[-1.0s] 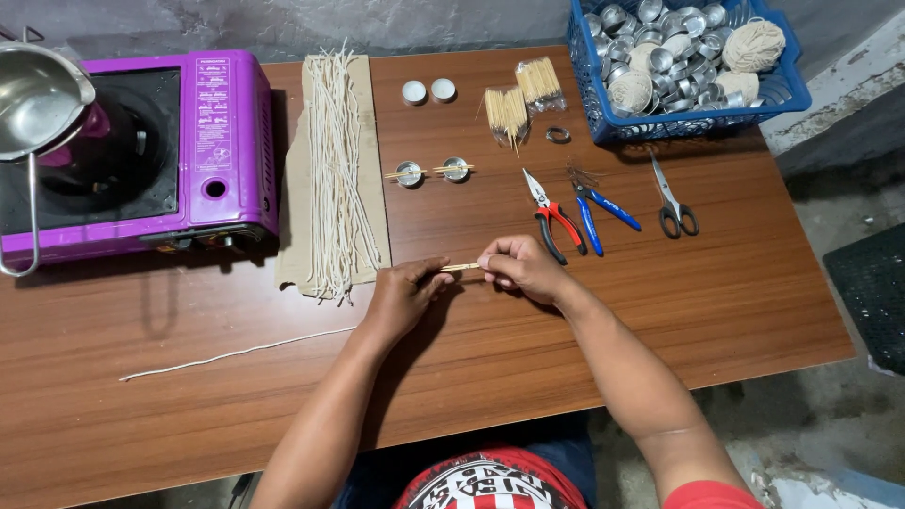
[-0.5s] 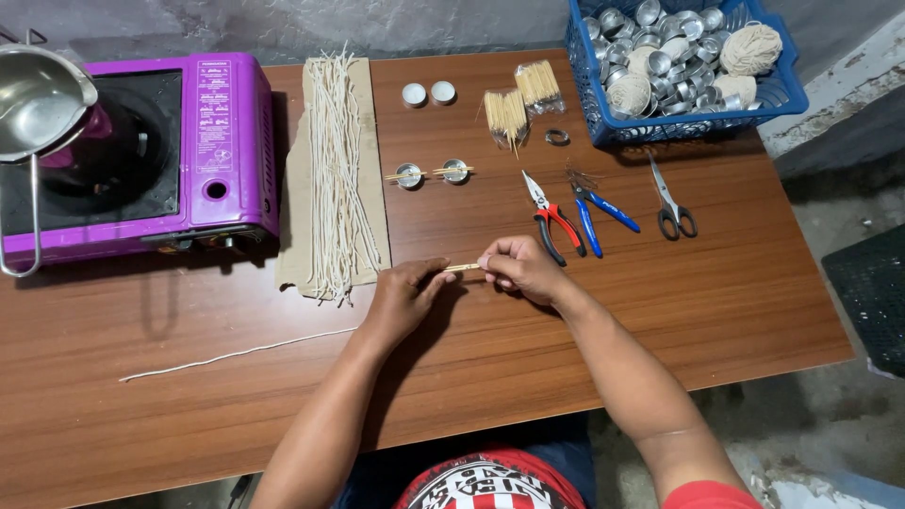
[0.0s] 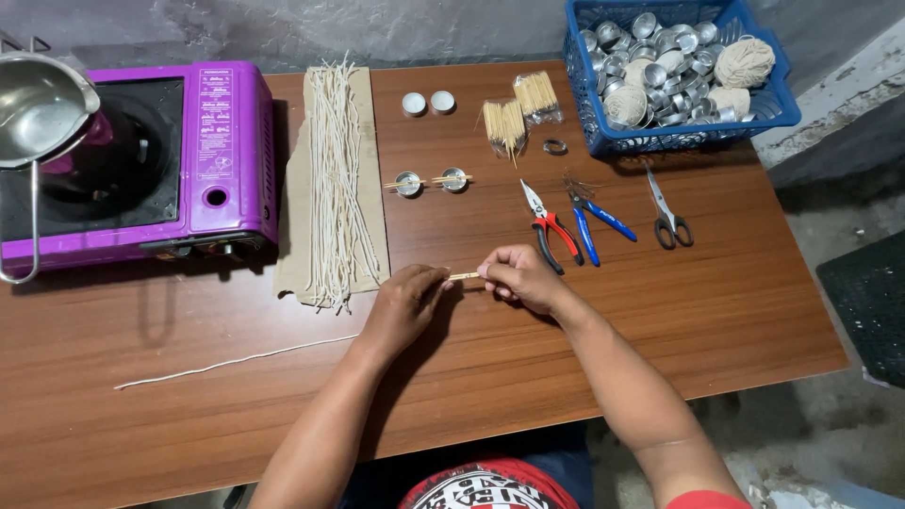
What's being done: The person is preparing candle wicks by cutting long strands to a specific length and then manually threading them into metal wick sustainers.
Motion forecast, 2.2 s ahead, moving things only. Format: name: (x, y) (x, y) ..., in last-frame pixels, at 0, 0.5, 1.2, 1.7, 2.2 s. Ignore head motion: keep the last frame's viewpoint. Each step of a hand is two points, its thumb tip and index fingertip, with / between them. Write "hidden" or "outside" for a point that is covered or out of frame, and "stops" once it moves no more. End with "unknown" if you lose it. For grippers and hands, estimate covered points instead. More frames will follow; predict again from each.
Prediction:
right hand: (484, 273)/(479, 276) (483, 272)/(478, 275) (582, 186)/(577, 184) (657, 83)/(647, 85) (636, 77)/(615, 69)

